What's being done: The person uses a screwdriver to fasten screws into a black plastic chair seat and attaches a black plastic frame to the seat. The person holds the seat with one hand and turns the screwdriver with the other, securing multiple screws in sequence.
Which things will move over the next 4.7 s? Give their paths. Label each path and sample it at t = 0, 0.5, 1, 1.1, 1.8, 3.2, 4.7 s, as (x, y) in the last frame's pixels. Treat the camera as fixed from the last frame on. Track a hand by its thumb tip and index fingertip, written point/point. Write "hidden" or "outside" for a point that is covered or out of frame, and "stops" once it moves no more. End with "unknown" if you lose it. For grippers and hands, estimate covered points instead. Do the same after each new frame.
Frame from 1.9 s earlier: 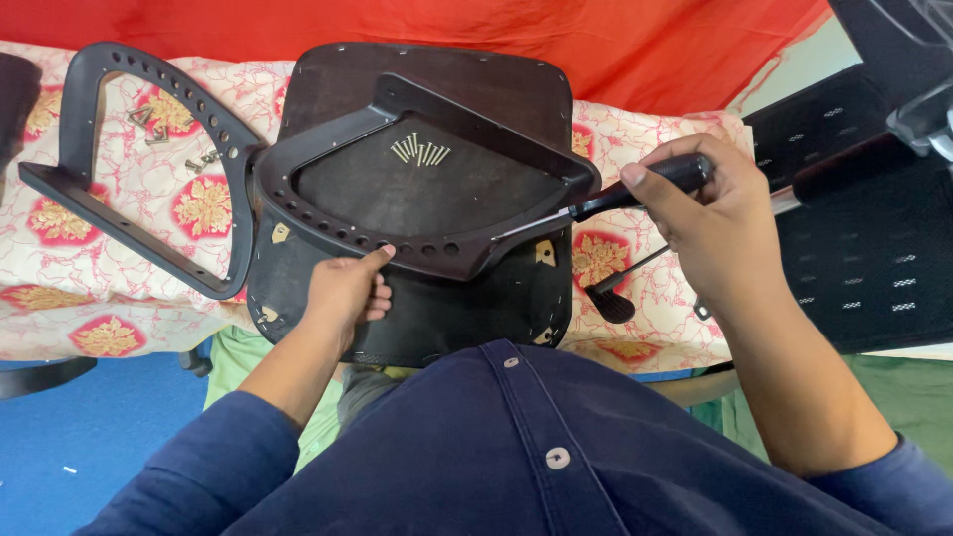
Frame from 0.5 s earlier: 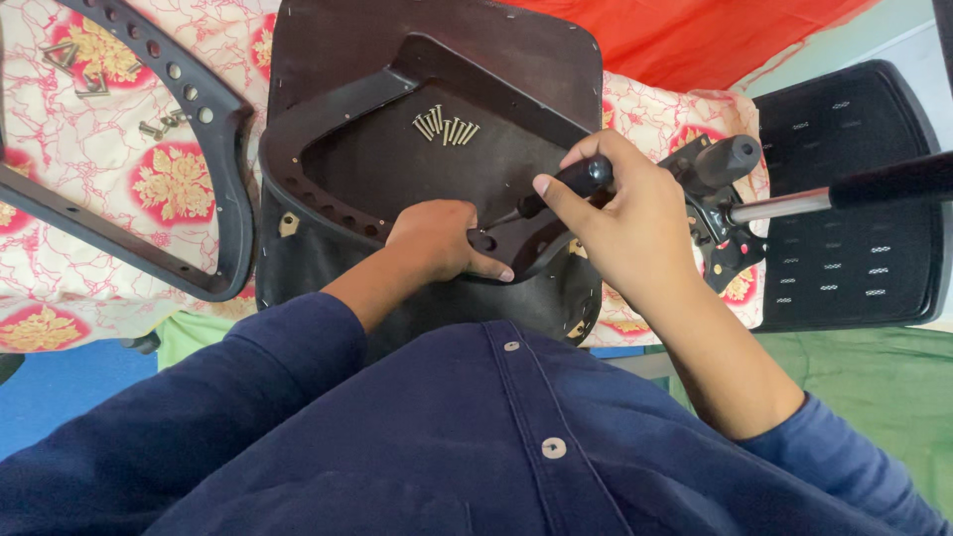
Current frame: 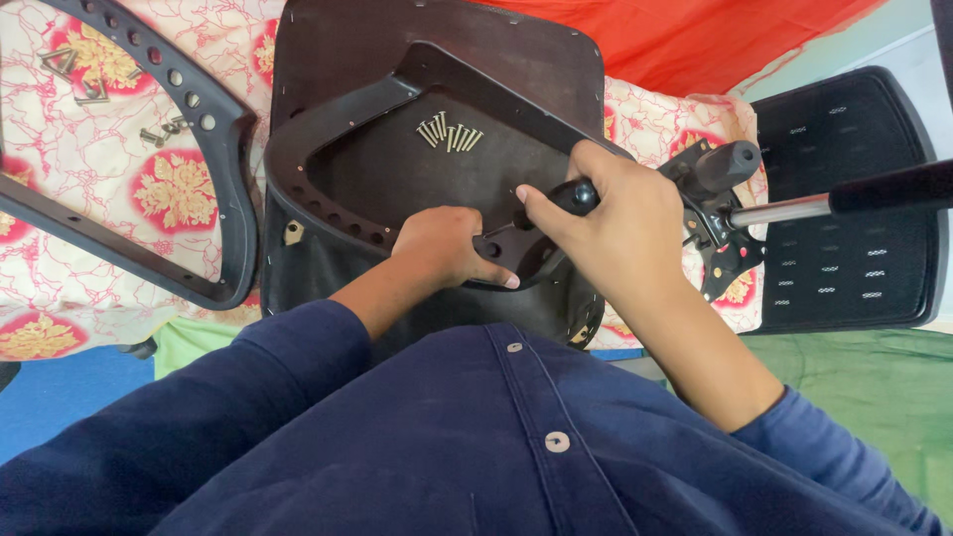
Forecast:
black-handled screwdriver: (554, 204) (526, 186) (520, 193) (514, 192) (507, 181) (472, 196) (481, 210)
black plastic armrest frame: (368, 235) (362, 231) (363, 232) (362, 231) (362, 231) (356, 226) (349, 223)
left hand: (511, 290)/(466, 253) (507, 286)/(464, 245) (506, 289)/(463, 242) (506, 289)/(463, 243) (503, 287)/(462, 245) (481, 289)/(453, 247) (445, 311)/(460, 231)
right hand: (531, 194)/(588, 201) (550, 136)/(516, 144) (514, 141)/(515, 156) (532, 143)/(505, 153) (537, 130)/(500, 142) (486, 148)/(445, 169) (461, 218)/(483, 189)

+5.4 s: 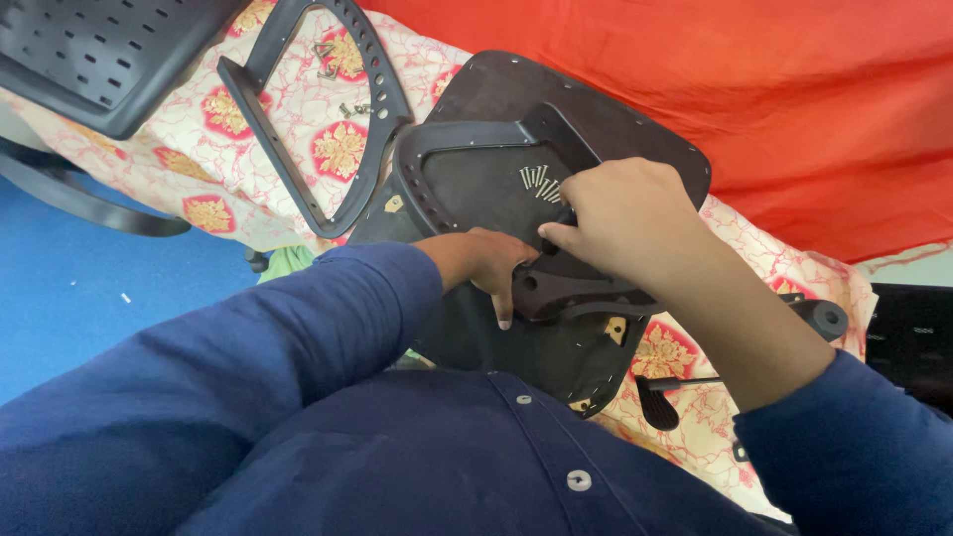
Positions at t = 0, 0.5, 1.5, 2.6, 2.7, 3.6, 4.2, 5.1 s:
black-handled screwdriver: (566, 232) (606, 250) (623, 262) (625, 259) (625, 259) (622, 248) (632, 258) (621, 251)
black plastic armrest frame: (441, 223) (459, 235) (470, 240) stops
left hand: (498, 329)/(537, 268) (530, 339)/(552, 269) (549, 342)/(562, 280) (548, 342)/(546, 291) stops
right hand: (547, 235)/(580, 215) (617, 256)/(634, 223) (614, 247)/(655, 238) (624, 260)/(664, 247) (622, 248)/(657, 244) (622, 259)/(655, 233) (640, 278)/(660, 254) (618, 255)/(641, 235)

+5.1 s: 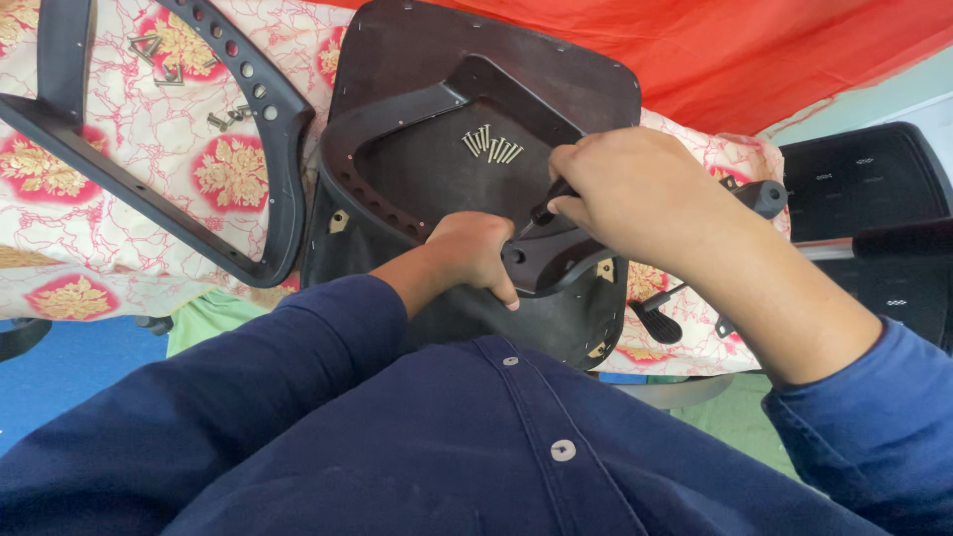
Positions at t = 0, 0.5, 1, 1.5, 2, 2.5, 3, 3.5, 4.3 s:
black-handled screwdriver: (554, 204) (560, 208) (560, 210) (559, 212) (626, 198) (778, 116) (656, 220) (632, 230) (616, 235)
black plastic armrest frame: (399, 226) (400, 226) (398, 228) (402, 228) (398, 223) (356, 193) (185, 207) (84, 209) (200, 126)
left hand: (505, 309)/(494, 257) (507, 310)/(493, 258) (507, 310)/(493, 261) (509, 309)/(494, 261) (512, 305)/(498, 244) (506, 250)/(477, 186) (365, 157)/(300, 129) (291, 164)/(219, 150) (453, 146)/(436, 124)
right hand: (552, 209)/(570, 182) (570, 224)/(581, 183) (558, 225)/(580, 186) (551, 199)/(593, 199) (642, 188)/(661, 192) (824, 107)/(842, 120) (673, 206)/(682, 207) (639, 217)/(647, 218) (621, 235)/(629, 233)

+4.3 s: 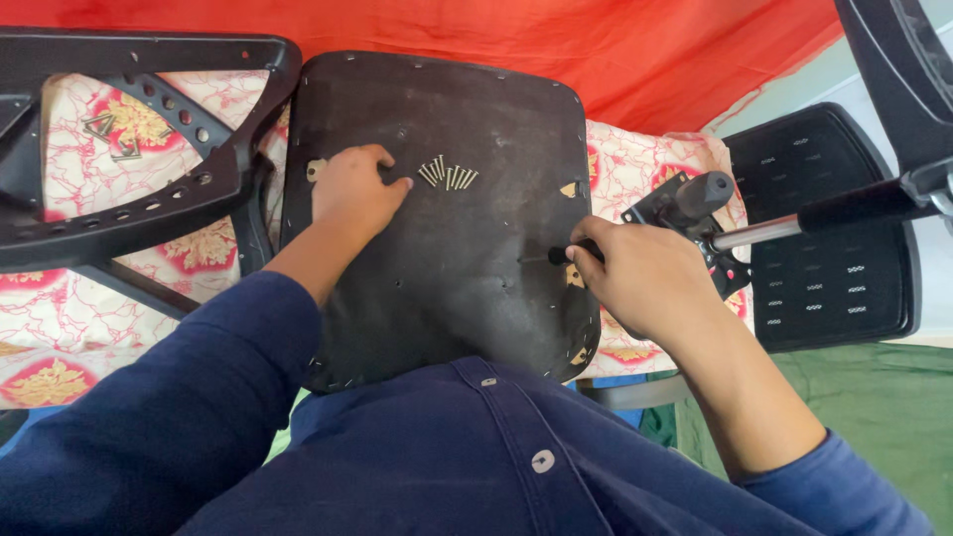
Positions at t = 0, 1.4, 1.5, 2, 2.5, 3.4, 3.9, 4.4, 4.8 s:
black-handled screwdriver: (570, 255) (544, 257) (540, 256) (527, 258) (514, 259) (497, 249) (477, 241) (489, 232) (484, 228)
silver screw: hidden (474, 262) (471, 265) (467, 270) (467, 273) (470, 275) (470, 274) (463, 280) (459, 278)
left hand: (407, 184)/(389, 165) (477, 267)/(473, 257) (472, 271)/(468, 264) (466, 275)/(463, 267) (468, 277)/(465, 268) (472, 279)/(469, 266) (472, 279)/(468, 264) (361, 251)/(325, 214) (321, 252)/(271, 222)
right hand: (574, 255)/(583, 251) (549, 266)/(562, 252) (543, 264)/(555, 250) (532, 257)/(538, 246) (516, 257)/(522, 251) (473, 252)/(501, 233) (459, 198)/(449, 217) (490, 183)/(503, 187) (507, 184)/(474, 191)

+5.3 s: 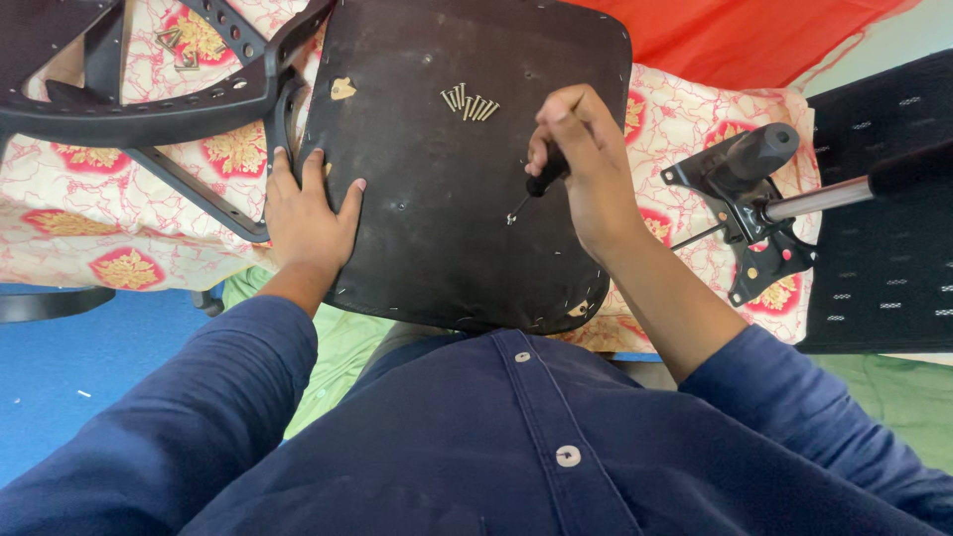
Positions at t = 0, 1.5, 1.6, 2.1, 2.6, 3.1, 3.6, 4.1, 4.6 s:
black-handled screwdriver: (545, 174) (588, 179) (590, 183) (594, 184) (600, 181) (600, 186) (606, 183) (602, 168) (599, 167)
silver screw: (509, 220) (542, 219) (545, 220) (552, 220) (551, 220) (548, 219) stops
left hand: (360, 186)/(315, 151) (397, 198)/(347, 155) (392, 204)/(350, 171) (392, 197)/(357, 144) (392, 194)/(358, 143) (389, 193)/(354, 143) stops
right hand: (555, 104)/(546, 119) (595, 150)/(614, 142) (587, 153)/(616, 144) (596, 176)/(618, 157) (609, 160)/(623, 150) (607, 167)/(621, 151) (601, 141)/(605, 160) (654, 121)/(616, 124) (647, 113)/(626, 125)

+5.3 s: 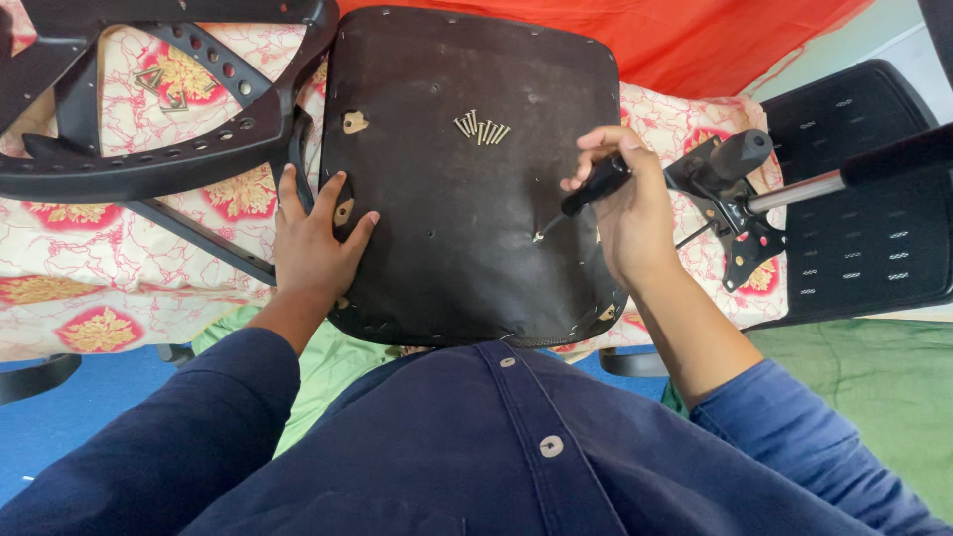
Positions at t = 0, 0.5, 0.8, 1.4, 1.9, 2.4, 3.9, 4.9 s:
black-handled screwdriver: (588, 191) (585, 203) (591, 188) (601, 186) (587, 199) (586, 196) (572, 207) (543, 216)
silver screw: (536, 238) (535, 237) (535, 234) (539, 236) (538, 236) (539, 239) (526, 241) (502, 253)
left hand: (373, 219)/(339, 176) (371, 218)/(338, 174) (370, 218)/(336, 173) (370, 219)/(338, 173) (373, 221)/(341, 176) (378, 220)/(345, 176) (359, 205)/(321, 178) (336, 205)/(286, 166)
right hand: (626, 144)/(593, 149) (604, 140)/(611, 154) (638, 140)/(599, 143) (647, 137)/(614, 135) (596, 147)/(612, 151) (609, 142)/(611, 156) (583, 158)/(597, 170) (557, 155)/(553, 164)

